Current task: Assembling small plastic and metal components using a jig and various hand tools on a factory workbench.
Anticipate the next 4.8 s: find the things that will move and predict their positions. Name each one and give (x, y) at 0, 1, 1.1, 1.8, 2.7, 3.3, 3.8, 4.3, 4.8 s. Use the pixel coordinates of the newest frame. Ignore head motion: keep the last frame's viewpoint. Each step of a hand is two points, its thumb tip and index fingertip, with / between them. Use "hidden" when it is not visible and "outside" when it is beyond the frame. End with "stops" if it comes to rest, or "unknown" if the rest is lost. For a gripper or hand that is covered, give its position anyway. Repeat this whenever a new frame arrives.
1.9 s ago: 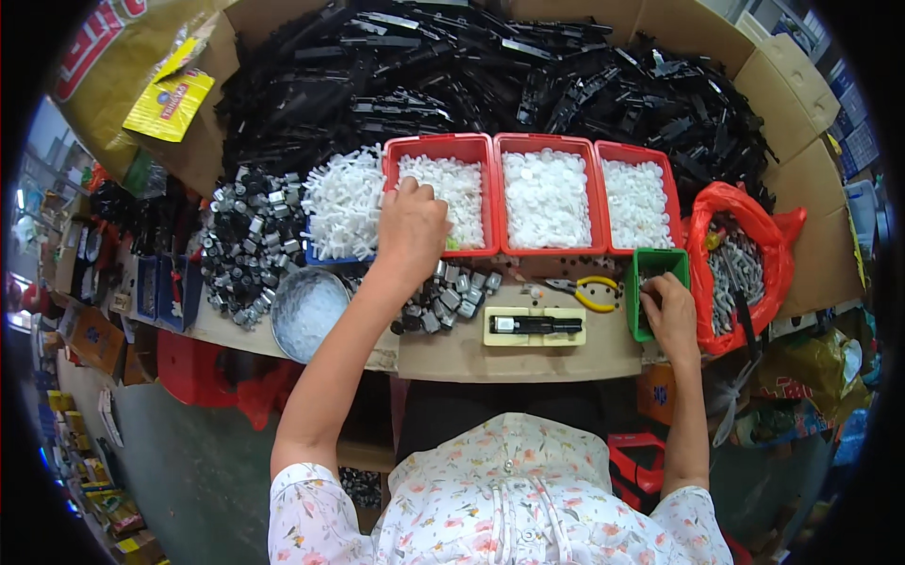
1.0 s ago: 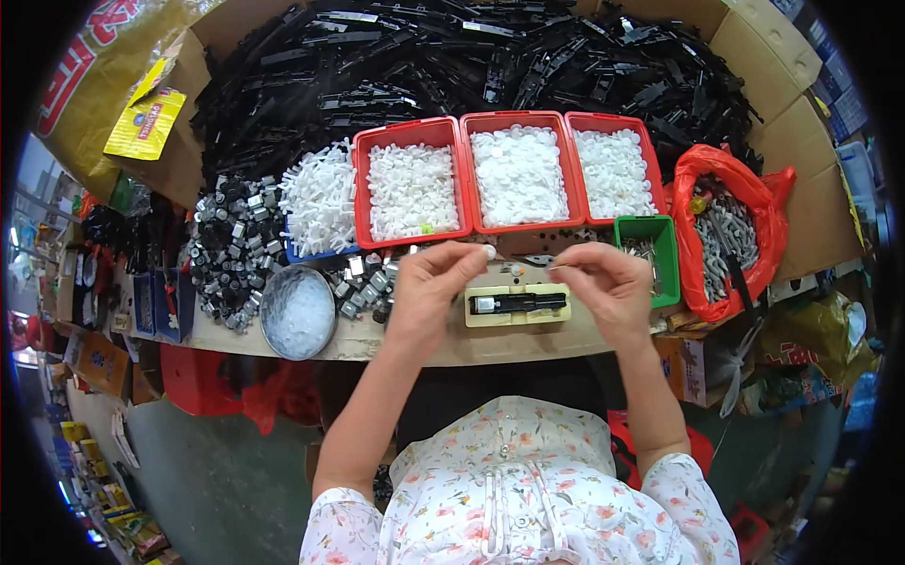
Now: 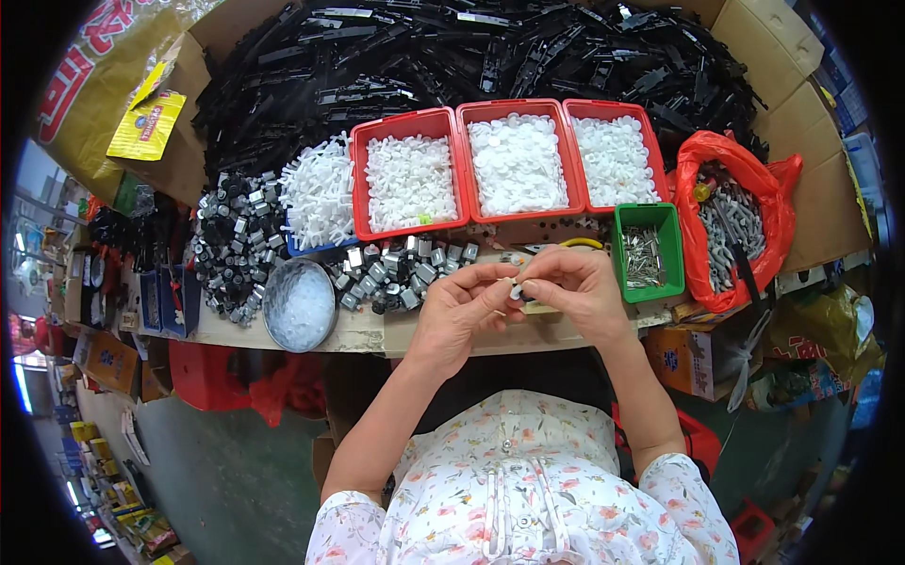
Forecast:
left hand: (500, 280)/(512, 277) (509, 314)/(503, 282) (510, 316)/(504, 284) (492, 323)/(489, 299) (500, 325)/(506, 297) stops
right hand: (528, 285)/(523, 275) (518, 298)/(519, 290) (518, 299)/(519, 291) (514, 294)/(515, 286) (519, 296)/(518, 284) (524, 293)/(523, 281) (517, 293)/(518, 283) (518, 295)/(517, 285) (564, 280)/(564, 271)

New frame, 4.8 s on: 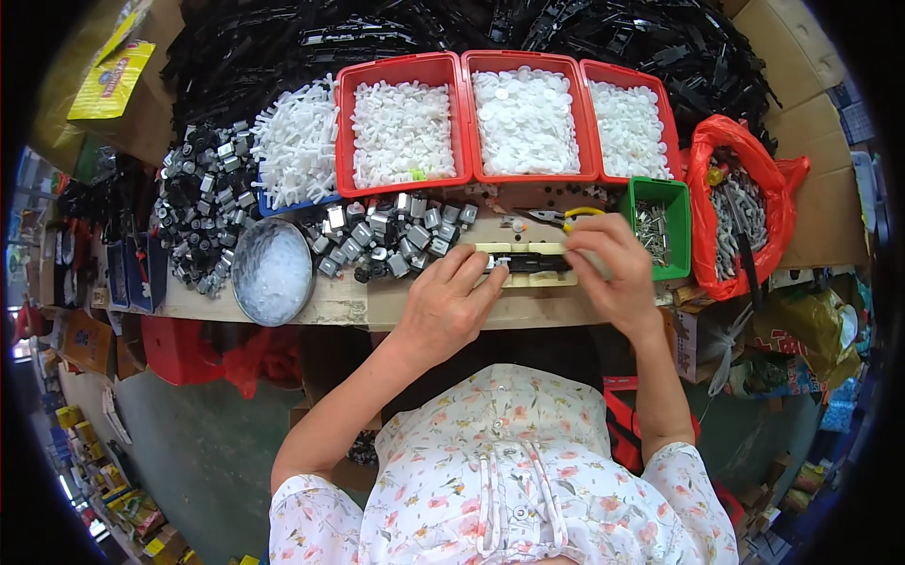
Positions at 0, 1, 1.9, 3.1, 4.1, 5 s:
round white plastic gear: hidden hidden (536, 196) (533, 225) (510, 266) hidden
thin metal pin: hidden hidden (542, 204) (535, 228) hidden hidden
left hand: (493, 292)/(502, 270) (542, 143)/(538, 140) (528, 199)/(528, 188) (520, 235)/(526, 222) (496, 288)/(493, 268) (500, 287)/(511, 265)
right hand: (572, 254)/(574, 245) (658, 235)/(662, 230) (553, 214)/(553, 201) (536, 234)/(537, 217) (527, 269)/(530, 259) (479, 253)/(489, 250)

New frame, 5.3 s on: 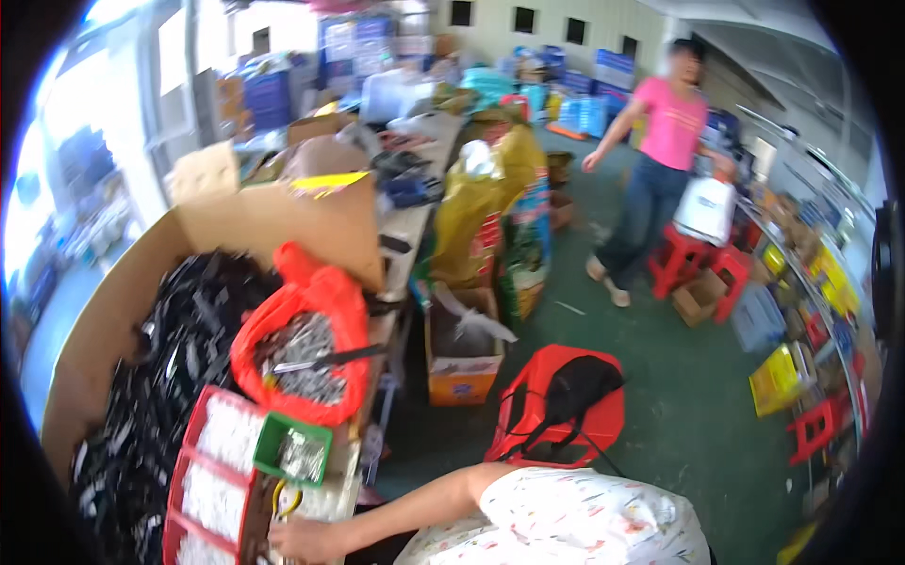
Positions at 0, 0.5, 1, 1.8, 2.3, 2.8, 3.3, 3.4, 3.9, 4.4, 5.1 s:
small white plastic gear: hidden hidden hidden hidden hidden hidden (238, 460) (236, 477) (254, 513) (256, 512) (263, 533)
thin metal pin: hidden hidden hidden hidden hidden hidden (268, 453) (258, 469) (262, 508) (272, 509) (282, 528)
left hand: (317, 564)/(294, 554) (313, 526)/(298, 525) (332, 537)/(311, 531) (278, 542)/(258, 533) (235, 474)/(228, 470) (244, 425)/(245, 424) (241, 459)/(237, 450) (246, 482)/(243, 470) (263, 517)/(264, 506) (268, 516)/(265, 506) (295, 533)/(274, 524)
right hand: (293, 553)/(293, 548) (295, 504)/(287, 509) (300, 519)/(289, 520) (320, 433)/(314, 428) (316, 429)/(305, 426) (317, 429)/(306, 426) (276, 451)/(265, 445) (267, 465)/(257, 460) (272, 506)/(261, 504) (273, 509)/(264, 504) (282, 523)/(276, 519)

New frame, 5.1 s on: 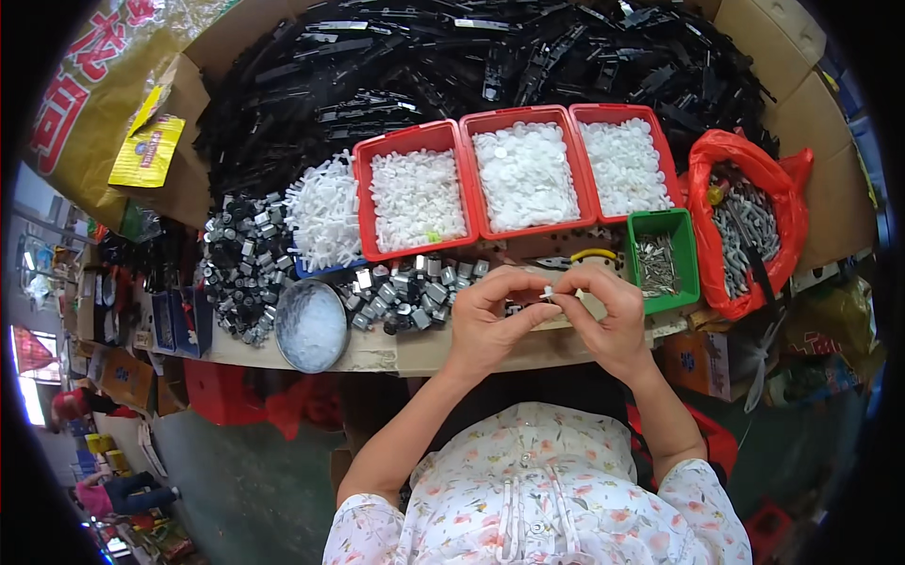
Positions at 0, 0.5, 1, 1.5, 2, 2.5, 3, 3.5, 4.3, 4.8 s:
small white plastic gear: (547, 291) (546, 296) (532, 307) (528, 306) (523, 307) (515, 310) (529, 306) stops
thin metal pin: (549, 295) (546, 298) (536, 309) hidden hidden hidden hidden hidden hidden hidden
grey plastic lever piece: hidden hidden hidden hidden hidden hidden hidden hidden (583, 310) (525, 345)
left hand: (550, 312)/(546, 281) (544, 312)/(540, 286) (539, 321)/(530, 297) (522, 336)/(517, 309) (525, 339)/(528, 318) (512, 337)/(519, 320) (512, 332)/(521, 314) (443, 316)/(434, 294) (558, 335)/(557, 305) (513, 353)/(517, 340)
right hand: (560, 295)/(565, 288) (553, 304)/(555, 292) (545, 314)/(549, 306) (548, 310)/(548, 300) (546, 310)/(546, 299) (537, 325)/(530, 304) (699, 242)/(696, 228) (733, 218)/(734, 206) (597, 324)/(589, 308) (544, 349)/(535, 328)

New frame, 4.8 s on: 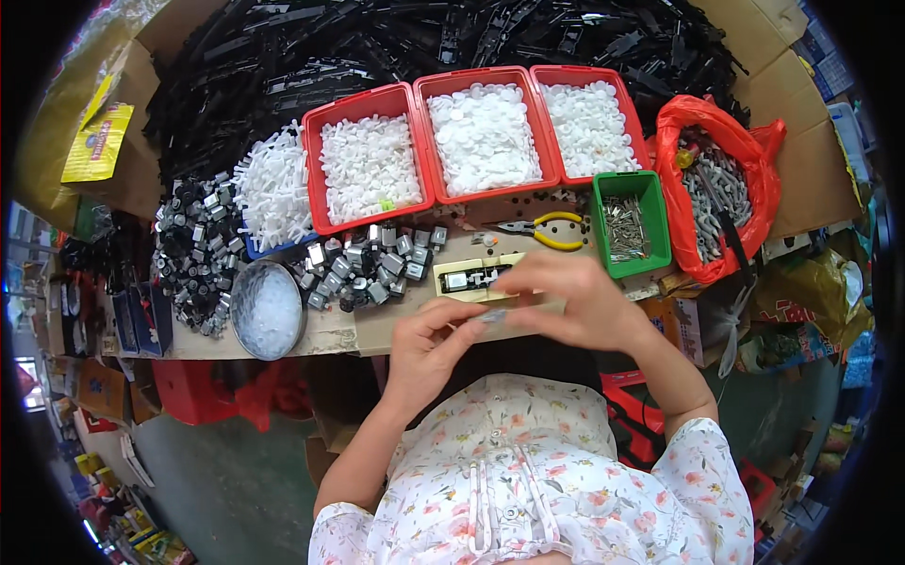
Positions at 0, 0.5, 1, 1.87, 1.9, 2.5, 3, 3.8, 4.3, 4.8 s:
grey plastic lever piece: (492, 316) (421, 301) (427, 299) (471, 302) (470, 303) (457, 299) (426, 306) (462, 310) (471, 316) (478, 319)
tiny black roller: hidden hidden hidden (481, 294) (480, 294) (465, 288) (435, 296) (474, 303) hidden hidden
left hand: (479, 325)/(483, 311) (413, 309)/(415, 294) (417, 311)/(418, 293) (458, 314)/(458, 292) (458, 314)/(458, 293) (444, 307)/(451, 290) (416, 316)/(419, 297) (446, 316)/(451, 298) (455, 322)/(461, 306) (461, 320)/(470, 308)
right hand: (514, 319)/(502, 298) (511, 250)/(511, 246) (519, 243)/(510, 239) (497, 295)/(488, 286) (496, 295)/(487, 286) (502, 307)/(476, 280) (487, 234)/(488, 226) (499, 310)/(495, 296) (496, 324)/(498, 306) (497, 330)/(497, 313)

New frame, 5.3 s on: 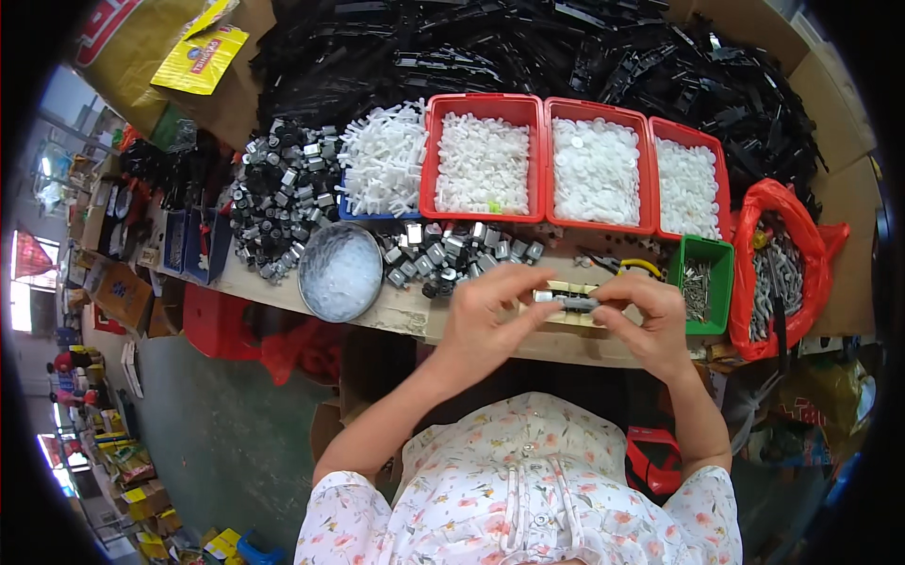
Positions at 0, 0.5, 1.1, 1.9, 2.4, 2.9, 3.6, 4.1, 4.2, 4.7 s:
grey plastic lever piece: (577, 302) (595, 289) (612, 295) (601, 295) (579, 300) (541, 295) (557, 296) (559, 297) (562, 295) (570, 305)
white plastic rod: hidden hidden (375, 93) (344, 238) (403, 259) (500, 294) (523, 297) (523, 300) (526, 301) (539, 296)
left hand: (551, 305)/(553, 284) (427, 103)/(417, 100) (373, 64)/(371, 73) (337, 237)/(338, 232) (356, 255)/(355, 243) (475, 302)/(479, 285) (503, 305)/(505, 289) (523, 312)/(526, 281) (517, 303)/(524, 277) (533, 303)/(533, 289)
right hand: (598, 318)/(595, 301) (612, 297)/(609, 286) (627, 304)/(627, 293) (618, 300)/(618, 291) (600, 306)/(598, 290) (555, 297)/(552, 277) (575, 300)/(573, 281) (576, 303)/(572, 283) (579, 300)/(576, 281) (585, 327)/(589, 304)

